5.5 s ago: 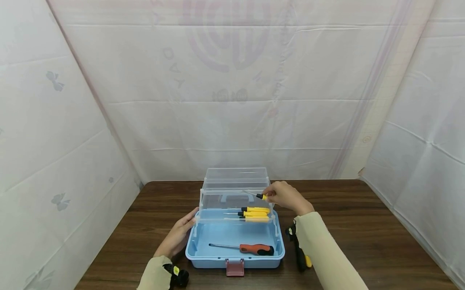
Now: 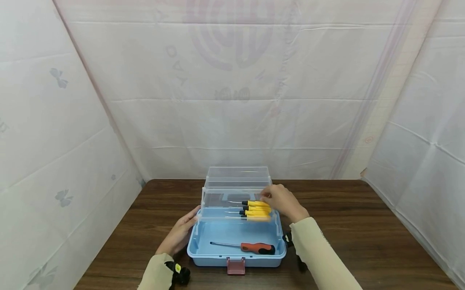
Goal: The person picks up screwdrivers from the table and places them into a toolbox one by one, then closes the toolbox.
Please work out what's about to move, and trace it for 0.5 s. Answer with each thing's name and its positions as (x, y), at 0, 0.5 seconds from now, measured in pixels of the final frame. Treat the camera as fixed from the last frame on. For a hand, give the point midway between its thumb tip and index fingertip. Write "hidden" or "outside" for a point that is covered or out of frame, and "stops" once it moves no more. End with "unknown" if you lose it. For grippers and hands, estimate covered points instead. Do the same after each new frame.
right hand: (255, 199) (268, 202)

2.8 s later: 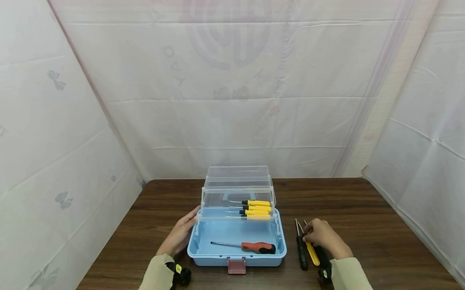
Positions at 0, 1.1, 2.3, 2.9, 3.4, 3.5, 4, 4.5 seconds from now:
yellow-handled screwdriver: (309, 245) (308, 244) (308, 235) (305, 231) (303, 223) (302, 221) (297, 217) (291, 209)
right hand: (300, 238) (298, 240) (297, 230) (294, 225) (291, 219) (290, 218) (285, 213) (279, 205)

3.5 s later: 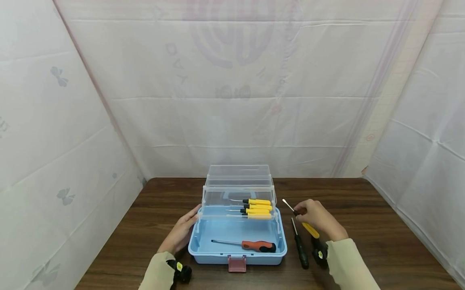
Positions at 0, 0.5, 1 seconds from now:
yellow-handled screwdriver: (302, 221) (298, 216) (291, 208)
right hand: (291, 217) (286, 213) (280, 204)

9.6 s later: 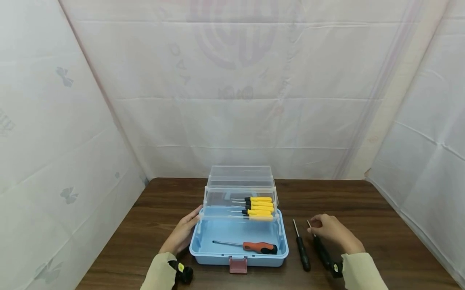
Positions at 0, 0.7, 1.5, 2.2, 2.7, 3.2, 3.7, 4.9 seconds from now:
black-handled screwdriver: (319, 245) (318, 244) (319, 244) (319, 243) (318, 242) (318, 241) (316, 236) (307, 221)
right hand: (305, 228) (311, 241) (314, 247) (315, 247) (314, 247) (313, 244) (311, 240) (301, 224)

